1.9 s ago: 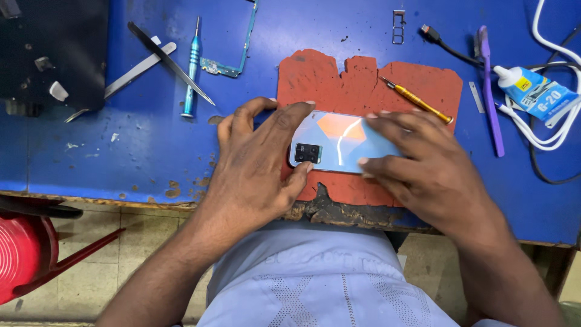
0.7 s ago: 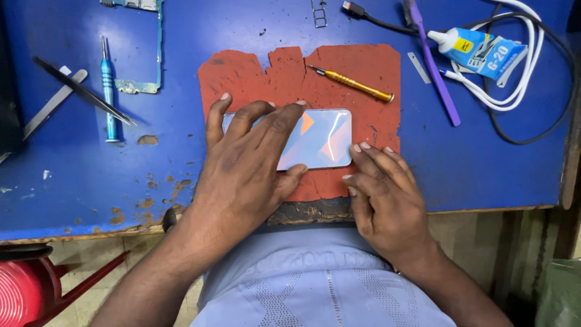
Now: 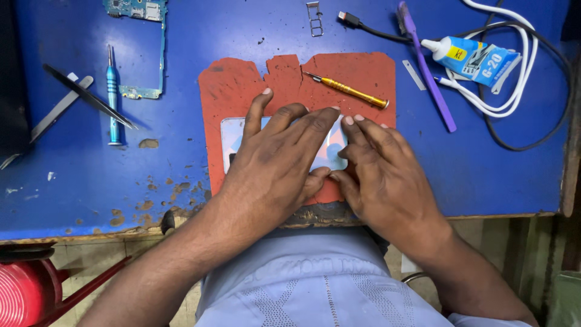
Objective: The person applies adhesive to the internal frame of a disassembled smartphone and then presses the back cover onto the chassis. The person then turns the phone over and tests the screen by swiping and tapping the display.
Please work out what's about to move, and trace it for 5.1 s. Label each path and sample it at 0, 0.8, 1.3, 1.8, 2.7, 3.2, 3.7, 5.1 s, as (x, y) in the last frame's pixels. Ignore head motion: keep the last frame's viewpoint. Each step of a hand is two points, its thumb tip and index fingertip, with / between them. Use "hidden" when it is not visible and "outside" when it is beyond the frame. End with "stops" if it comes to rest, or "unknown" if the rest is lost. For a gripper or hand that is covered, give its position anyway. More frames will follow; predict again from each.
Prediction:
left hand: (322, 173)/(331, 111) (322, 170)/(326, 102) (316, 173)/(319, 101) (269, 177)/(259, 105) (250, 178)/(211, 113) (255, 177)/(223, 114) (236, 169)/(216, 126) (233, 173)/(221, 164)
right hand: (337, 172)/(346, 123) (338, 176)/(340, 124) (339, 177)/(333, 131) (338, 178)/(333, 132) (336, 178)/(335, 135) (300, 181)/(297, 140) (297, 182)/(294, 139) (295, 180)/(293, 137)

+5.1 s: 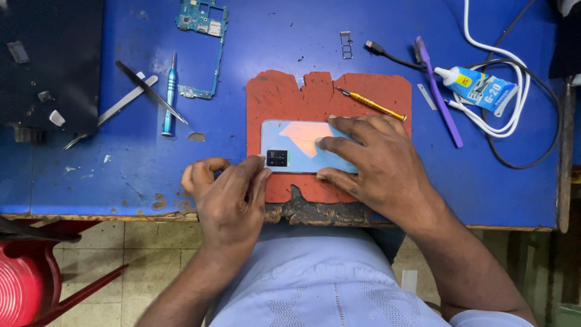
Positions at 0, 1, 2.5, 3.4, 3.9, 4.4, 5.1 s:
left hand: (268, 171)/(261, 160) (276, 176)/(280, 122) (274, 175)/(274, 120) (267, 174)/(263, 154) (263, 171)/(257, 117) (277, 175)/(292, 99) (289, 172)/(279, 103)

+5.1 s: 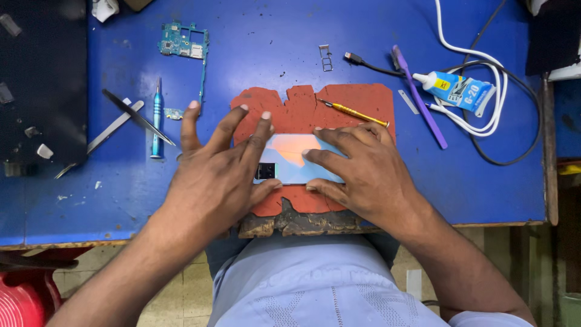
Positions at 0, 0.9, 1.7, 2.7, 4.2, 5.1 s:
left hand: (276, 183)/(261, 117) (293, 182)/(273, 117) (275, 186)/(251, 117) (295, 196)/(272, 127) (253, 184)/(253, 142) (236, 175)/(239, 140)
right hand: (309, 190)/(308, 155) (310, 189)/(308, 155) (308, 192)/(307, 156) (309, 191)/(307, 156) (308, 193)/(306, 157) (294, 192)/(292, 172)

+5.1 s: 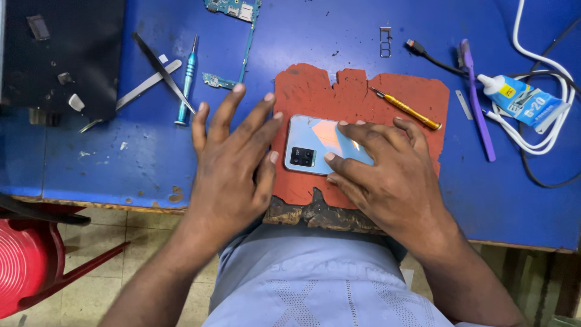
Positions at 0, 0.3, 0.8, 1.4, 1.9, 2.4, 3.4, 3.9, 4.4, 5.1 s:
left hand: (271, 155)/(280, 118) (277, 191)/(281, 157) (284, 189)/(281, 146) (324, 143)/(309, 89) (268, 126)/(261, 118) (298, 169)/(293, 124) (298, 184)/(288, 136) (296, 188)/(284, 141) (295, 186)/(282, 142) (281, 201)/(286, 162)

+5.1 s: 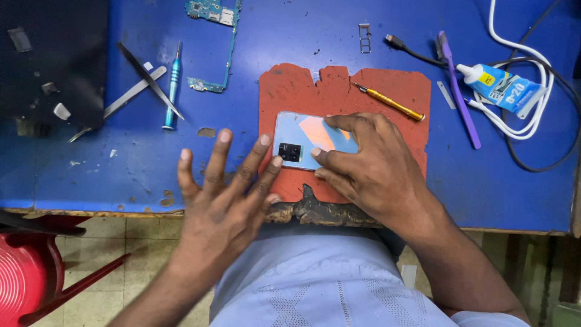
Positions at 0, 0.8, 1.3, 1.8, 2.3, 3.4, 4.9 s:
left hand: (274, 197)/(276, 159) (285, 209)/(310, 170) (301, 170)/(319, 117) (303, 176)/(317, 112) (300, 176)/(317, 118) (336, 177)/(356, 116) (308, 171)/(323, 97)
right hand: (318, 178)/(315, 155) (322, 179)/(319, 158) (318, 178)/(322, 157) (325, 179)/(338, 130) (354, 185)/(374, 133) (368, 193)/(379, 165) (365, 185)/(379, 127)

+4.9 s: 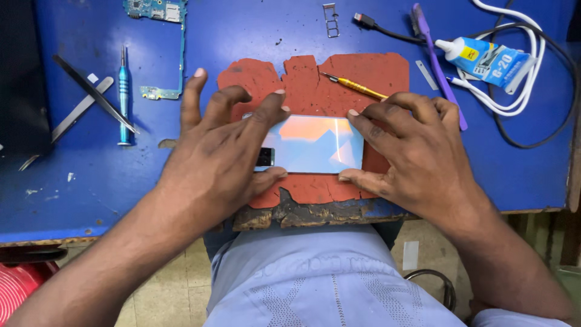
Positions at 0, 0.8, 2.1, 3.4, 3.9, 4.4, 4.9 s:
gold precision screwdriver: (360, 88) (360, 88) (376, 91) (380, 81) stops
left hand: (279, 173)/(280, 93) (291, 181)/(284, 97) (285, 166)/(287, 108) (304, 176)/(302, 115) (303, 179)/(303, 118) (305, 179)/(306, 114) (304, 177)/(304, 111)
right hand: (345, 181)/(354, 116) (305, 185)/(307, 121) (392, 94)/(383, 85) (325, 178)/(331, 119) (333, 180)/(346, 119) (340, 180)/(359, 120) (326, 177)/(342, 117)

